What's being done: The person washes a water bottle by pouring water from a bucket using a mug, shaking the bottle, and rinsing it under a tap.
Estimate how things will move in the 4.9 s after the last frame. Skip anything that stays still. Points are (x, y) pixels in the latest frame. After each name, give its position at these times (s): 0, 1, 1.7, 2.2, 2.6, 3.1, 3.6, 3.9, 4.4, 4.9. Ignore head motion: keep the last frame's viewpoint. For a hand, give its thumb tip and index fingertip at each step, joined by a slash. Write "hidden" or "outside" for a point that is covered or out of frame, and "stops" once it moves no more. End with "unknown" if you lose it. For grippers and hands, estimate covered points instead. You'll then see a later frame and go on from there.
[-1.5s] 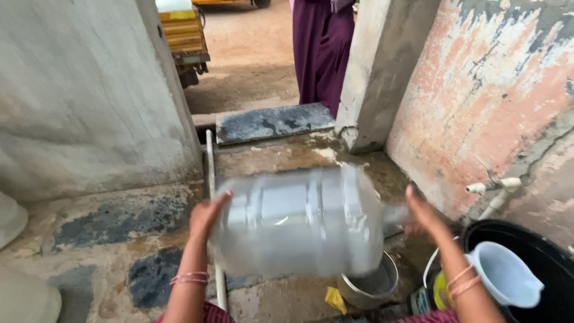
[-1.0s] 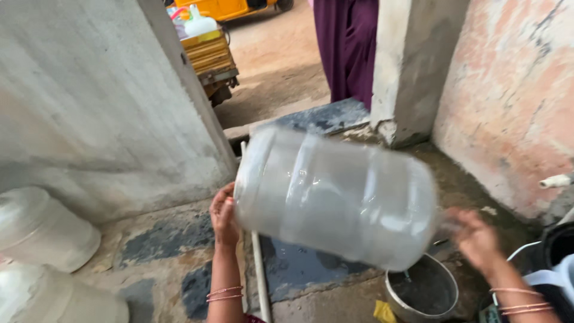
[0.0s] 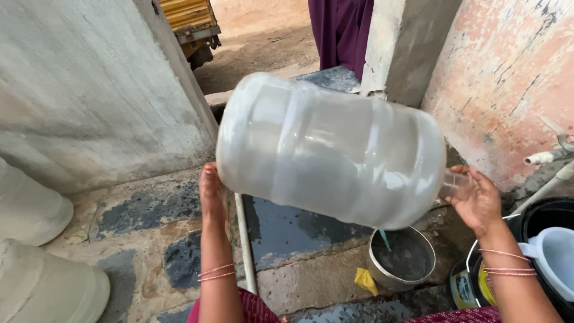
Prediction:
large clear plastic water bottle: (330, 153) (331, 176) (327, 219) (324, 216) (332, 153) (327, 215) (335, 172) (329, 225) (335, 170) (327, 207)
left hand: (210, 169)/(228, 162) (227, 180)/(235, 178) (267, 188)/(250, 199) (256, 178)/(244, 188) (213, 173)/(226, 158) (259, 182)/(246, 192) (236, 186)/(236, 163) (266, 188)/(245, 192) (239, 190)/(238, 168) (259, 185)/(238, 188)
right hand: (471, 171)/(455, 172) (454, 181)/(436, 185) (425, 207)/(418, 225) (431, 197)/(423, 207) (460, 173)/(440, 168) (428, 202)/(418, 215) (456, 180)/(436, 178) (426, 204)/(414, 223) (474, 167)/(458, 177) (444, 181)/(430, 190)

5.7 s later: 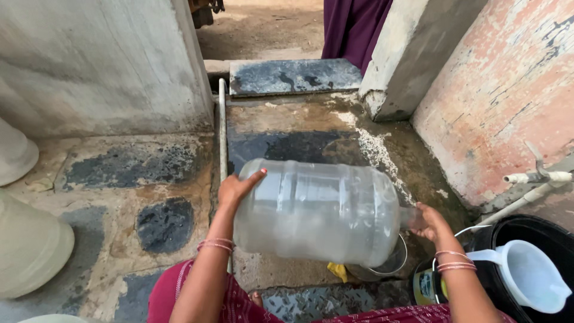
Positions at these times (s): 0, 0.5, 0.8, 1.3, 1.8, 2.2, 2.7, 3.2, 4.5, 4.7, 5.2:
large clear plastic water bottle: (317, 213) (334, 144) (311, 206) (341, 133) (321, 216) (347, 134) (308, 199) (358, 135) (377, 89) (362, 90) (346, 70)
left hand: (265, 172)/(238, 177) (250, 163)/(231, 132) (258, 168)/(229, 170) (237, 148)/(228, 122) (267, 172)/(241, 177) (252, 157)/(237, 127) (259, 155)/(229, 156) (405, 163)/(395, 87) (280, 196)/(237, 126) (315, 218)/(291, 180) (345, 178)/(323, 151)
right hand: (418, 194)/(410, 202) (467, 175)/(455, 173) (415, 203)/(401, 218) (472, 175)/(458, 168) (419, 204)/(410, 219) (482, 179)/(472, 181) (406, 205)/(394, 212) (364, 206)/(344, 201) (348, 181)/(330, 172) (335, 176)/(319, 168) (336, 170)/(324, 161)

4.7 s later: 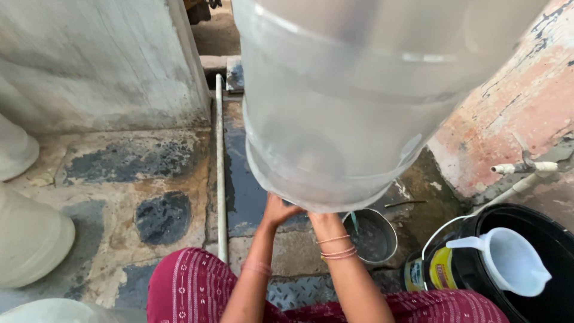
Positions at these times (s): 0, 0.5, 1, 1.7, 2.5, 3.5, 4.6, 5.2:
large clear plastic water bottle: (354, 81) (339, 61) (413, 98) (395, 85) (300, 78) (257, 67) (286, 41) (301, 44)
left hand: (307, 208)/(285, 171) (338, 169)/(317, 143) (325, 192)/(316, 170) (339, 186)/(326, 170) (319, 176)/(306, 162) (291, 149)/(313, 145) (296, 154)/(312, 148) (291, 158)/(305, 154)
right hand: (329, 168)/(314, 159) (330, 162)/(318, 153) (334, 176)/(321, 167) (332, 170)/(320, 165) (337, 210)/(348, 192) (285, 165)/(294, 152) (309, 158)/(317, 148) (291, 159)/(300, 151)

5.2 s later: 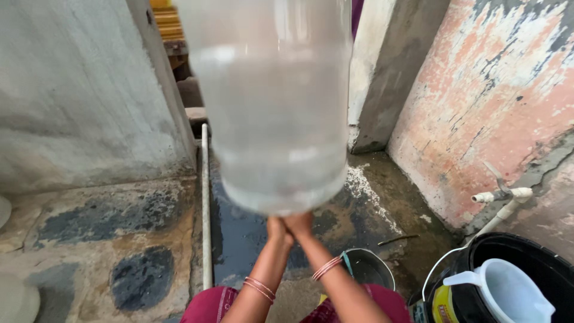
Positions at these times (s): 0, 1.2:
large clear plastic water bottle: (276, 94) (317, 88)
right hand: (273, 201)/(282, 192) (288, 190)/(298, 183)

